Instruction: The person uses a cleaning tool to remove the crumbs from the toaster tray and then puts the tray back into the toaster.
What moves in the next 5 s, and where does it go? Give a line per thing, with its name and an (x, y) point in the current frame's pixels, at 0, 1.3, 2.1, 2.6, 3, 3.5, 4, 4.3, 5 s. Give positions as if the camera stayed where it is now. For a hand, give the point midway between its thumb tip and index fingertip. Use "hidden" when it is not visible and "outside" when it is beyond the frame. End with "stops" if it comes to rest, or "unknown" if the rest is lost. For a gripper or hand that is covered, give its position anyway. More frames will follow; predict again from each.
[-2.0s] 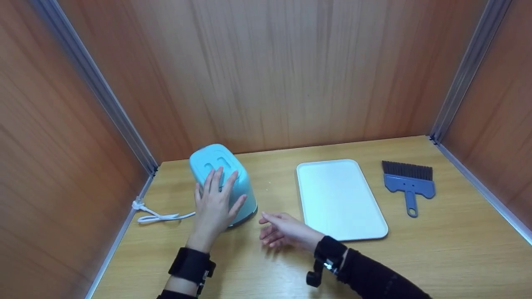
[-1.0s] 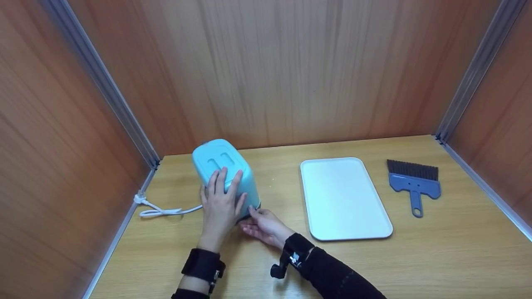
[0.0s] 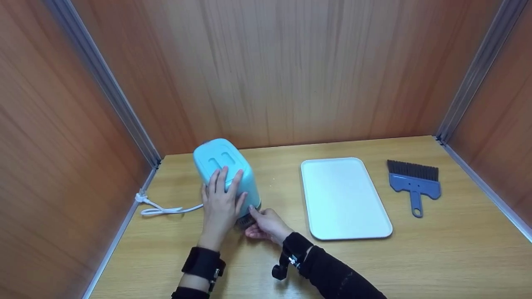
metal crumb tray: (245, 223) (248, 222) (250, 225) (252, 228) (254, 230) (255, 231) (258, 236) (261, 238) (275, 232)
right hand: (244, 214) (244, 222) (247, 229) (249, 233) (252, 237) (256, 242) (262, 249) (266, 253) (278, 246)

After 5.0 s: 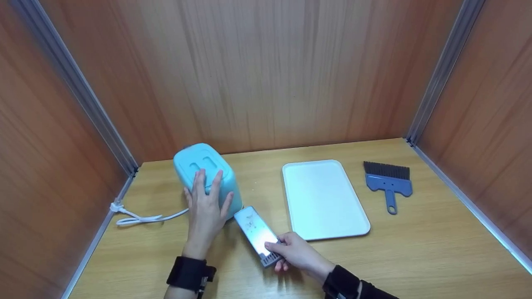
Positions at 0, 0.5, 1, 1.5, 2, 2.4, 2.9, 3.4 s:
metal crumb tray: (258, 235) (274, 210) (289, 193) (290, 190) (289, 189) (289, 189) (287, 192) (287, 194)
left hand: (224, 184) (247, 189) (268, 201) (284, 203) (284, 200) (284, 201) (281, 204) (280, 205)
right hand: (261, 249) (275, 224) (285, 207) (285, 200) (287, 196) (290, 195) (329, 190) (382, 189)

